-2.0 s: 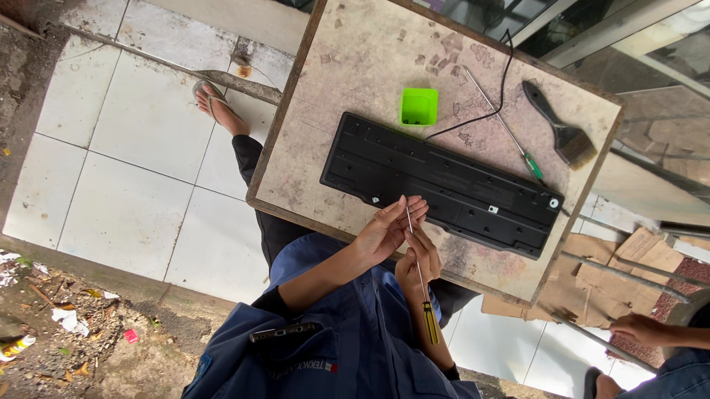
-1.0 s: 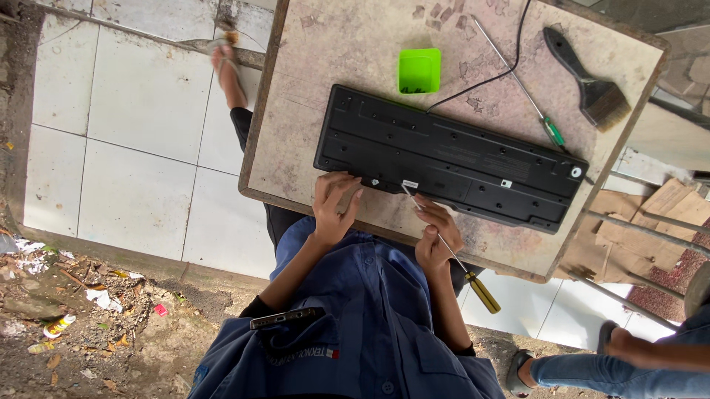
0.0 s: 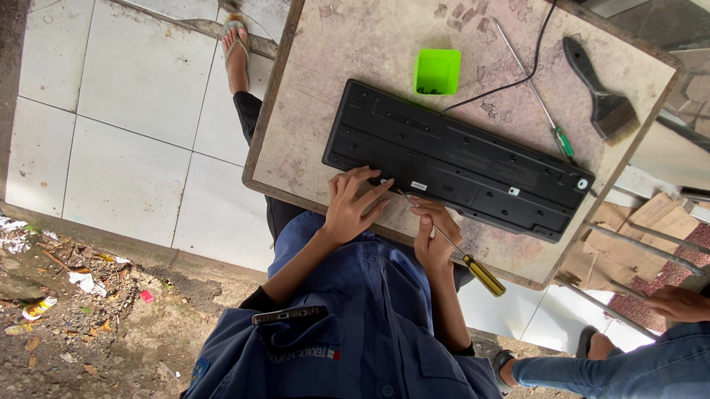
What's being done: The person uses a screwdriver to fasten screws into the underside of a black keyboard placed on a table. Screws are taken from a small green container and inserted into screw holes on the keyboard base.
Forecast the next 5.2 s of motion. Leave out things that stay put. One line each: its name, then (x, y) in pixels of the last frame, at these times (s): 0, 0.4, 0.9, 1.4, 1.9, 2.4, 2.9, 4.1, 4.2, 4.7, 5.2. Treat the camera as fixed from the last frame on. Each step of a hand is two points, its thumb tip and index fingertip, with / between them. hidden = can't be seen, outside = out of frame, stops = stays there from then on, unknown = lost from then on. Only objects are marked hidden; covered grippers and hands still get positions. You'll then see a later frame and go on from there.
yellow-handled screwdriver: (453, 244) (439, 195) (433, 219) (417, 220) (411, 212) (418, 215) (433, 216) (507, 141) (498, 136) (523, 148) (532, 190)
left hand: (388, 198)/(394, 183) (384, 187)/(398, 170) (423, 211)/(431, 212) (415, 249)/(419, 205) (409, 207)/(421, 147) (421, 218)/(424, 167) (429, 224)/(432, 188) (424, 95)/(442, 52) (426, 95)/(444, 49) (424, 96)/(429, 39) (432, 124)/(440, 105)
right hand: (425, 213)/(414, 210) (406, 193)/(409, 190) (445, 239)/(455, 190) (399, 222)/(422, 218) (416, 216)/(406, 210) (416, 245)/(409, 192) (412, 204)/(442, 215) (525, 161)/(528, 141) (515, 150)/(516, 131) (552, 173)/(550, 148) (587, 237)/(584, 211)

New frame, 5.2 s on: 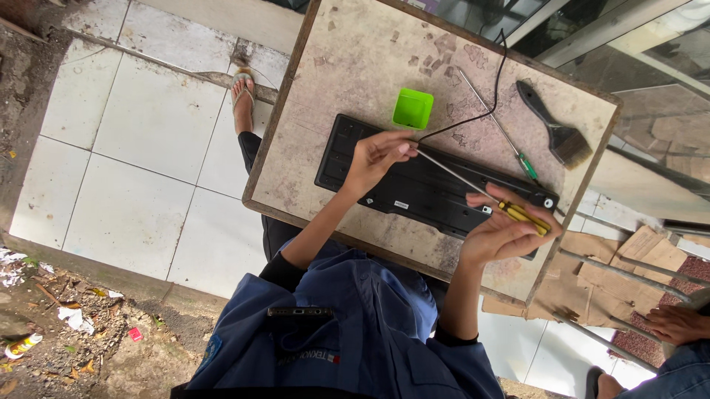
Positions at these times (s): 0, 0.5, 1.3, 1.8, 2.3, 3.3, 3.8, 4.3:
yellow-handled screwdriver: (488, 196) (495, 218) (519, 279) (487, 336) (480, 321) (499, 289) (514, 254) (507, 245)
left hand: (407, 148)/(413, 133) (409, 159)/(418, 156) (449, 195)/(457, 194) (460, 251)/(470, 253) (451, 244)/(459, 241) (451, 245)/(461, 238) (486, 252)/(496, 231) (474, 238)/(490, 240)
right hand: (535, 233)/(532, 212) (546, 261)/(541, 239) (546, 330)/(557, 318) (500, 369)/(500, 379) (476, 370)/(487, 349) (507, 322)/(510, 310) (494, 240)/(517, 247) (507, 252)/(516, 239)

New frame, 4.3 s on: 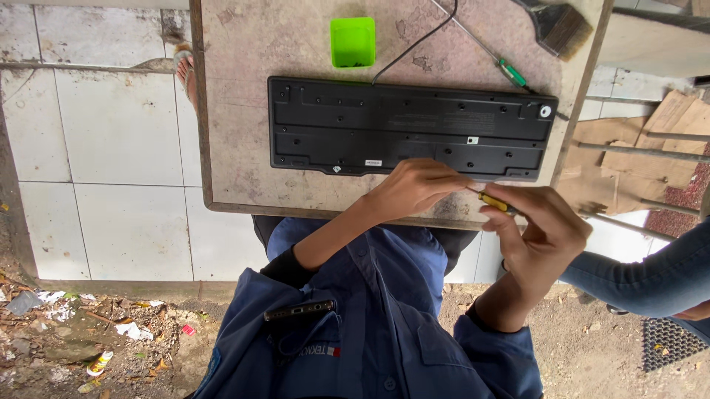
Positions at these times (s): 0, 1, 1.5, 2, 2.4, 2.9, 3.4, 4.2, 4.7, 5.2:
yellow-handled screwdriver: (485, 197) (511, 200) (478, 205) (488, 214) (517, 192) (406, 161) (398, 156) (377, 153) (369, 142) (349, 132)
left hand: (457, 185)/(473, 183) (433, 164)/(437, 145) (437, 181)/(447, 165) (447, 177)/(442, 183) (437, 178)/(442, 172) (335, 150)/(337, 129) (340, 149)/(342, 127) (342, 151)/(344, 128) (353, 150)/(359, 132) (353, 136)/(357, 136)
right hand: (484, 206)/(494, 186) (539, 186)/(568, 210) (479, 219)/(484, 210) (500, 242)/(510, 206) (545, 173)/(548, 185) (435, 159)/(438, 159) (426, 150)/(431, 153) (396, 157)/(394, 143) (369, 152)/(367, 133) (355, 131)/(378, 134)

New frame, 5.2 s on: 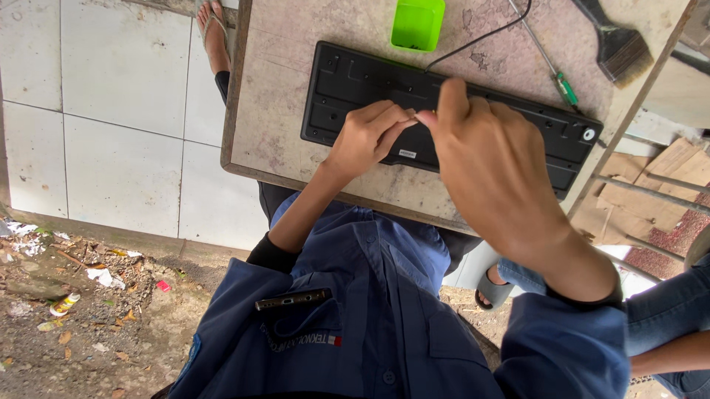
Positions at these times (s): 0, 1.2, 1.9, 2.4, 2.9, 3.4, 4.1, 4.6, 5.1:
yellow-handled screwdriver: (419, 115) (428, 117) (484, 140) (566, 155) (581, 211) (573, 263) (545, 285) (559, 312) (556, 314)
left hand: (408, 120)/(410, 121) (405, 128)/(409, 96) (388, 125)/(393, 105) (397, 117)/(400, 114) (438, 153)/(442, 143) (430, 180)/(435, 183) (424, 190)/(432, 185) (442, 206)/(448, 199) (436, 213)/(439, 207)
right hand: (424, 115)/(452, 124) (433, 116)/(431, 108) (487, 145)/(488, 137) (615, 154)/(625, 155) (644, 237)/(657, 234) (640, 321)/(655, 297) (607, 363)/(614, 335) (611, 382)/(631, 358) (626, 392)/(626, 364)

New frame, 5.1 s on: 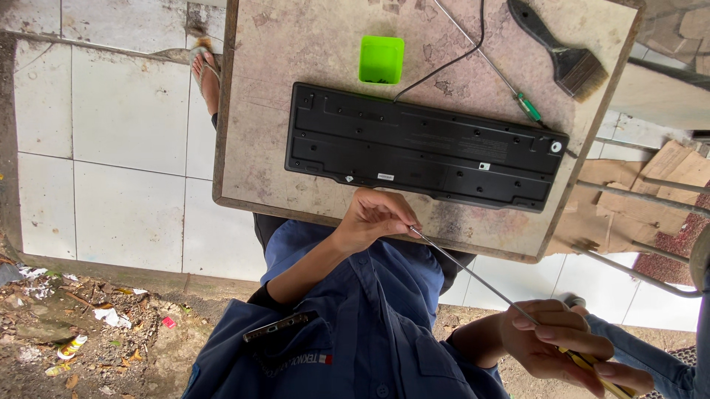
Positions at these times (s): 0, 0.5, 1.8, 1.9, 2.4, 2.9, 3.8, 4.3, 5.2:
yellow-handled screwdriver: (532, 320) (504, 327) (485, 191) (482, 188) (477, 183) (464, 149) (455, 165) (472, 178) (480, 183)
left hand: (408, 229)/(410, 224) (404, 240)/(407, 231) (417, 185)/(415, 163) (417, 185)/(416, 163) (421, 185)/(417, 159) (442, 149)/(459, 146) (463, 166)/(471, 164) (469, 178)/(489, 178) (476, 181)/(495, 180)
right hand: (605, 396)/(601, 366) outside/(531, 357) (506, 209)/(520, 199) (502, 204)/(516, 193) (486, 196)/(502, 186) (477, 176)/(471, 122) (445, 168)/(458, 153) (477, 187)/(473, 157) (494, 204)/(479, 164)

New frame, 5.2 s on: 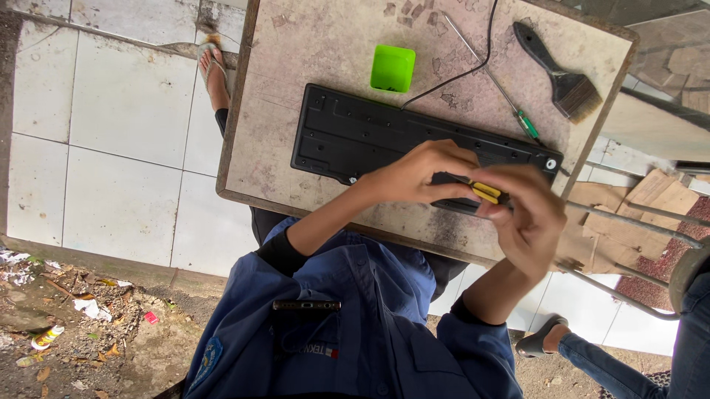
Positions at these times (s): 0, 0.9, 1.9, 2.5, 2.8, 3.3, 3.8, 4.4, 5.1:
yellow-handled screwdriver: (479, 190) (479, 179) (462, 184) (481, 182) (490, 178) (474, 180) (469, 182) (467, 167) (465, 158)
left hand: (475, 189)/(494, 188) (470, 180)/(484, 175) (446, 195)/(487, 168) (479, 189)/(508, 158) (487, 190)/(490, 148) (462, 189)/(484, 134) (456, 189)/(463, 163) (456, 167)/(470, 166) (470, 339)/(487, 342)
right hand: (493, 209)/(480, 172) (465, 178)/(482, 167) (475, 169)/(494, 210) (479, 189)/(498, 196) (505, 159)/(527, 191) (454, 179)/(480, 181) (461, 162)/(465, 172) (465, 171)/(461, 161) (458, 157)/(467, 158)

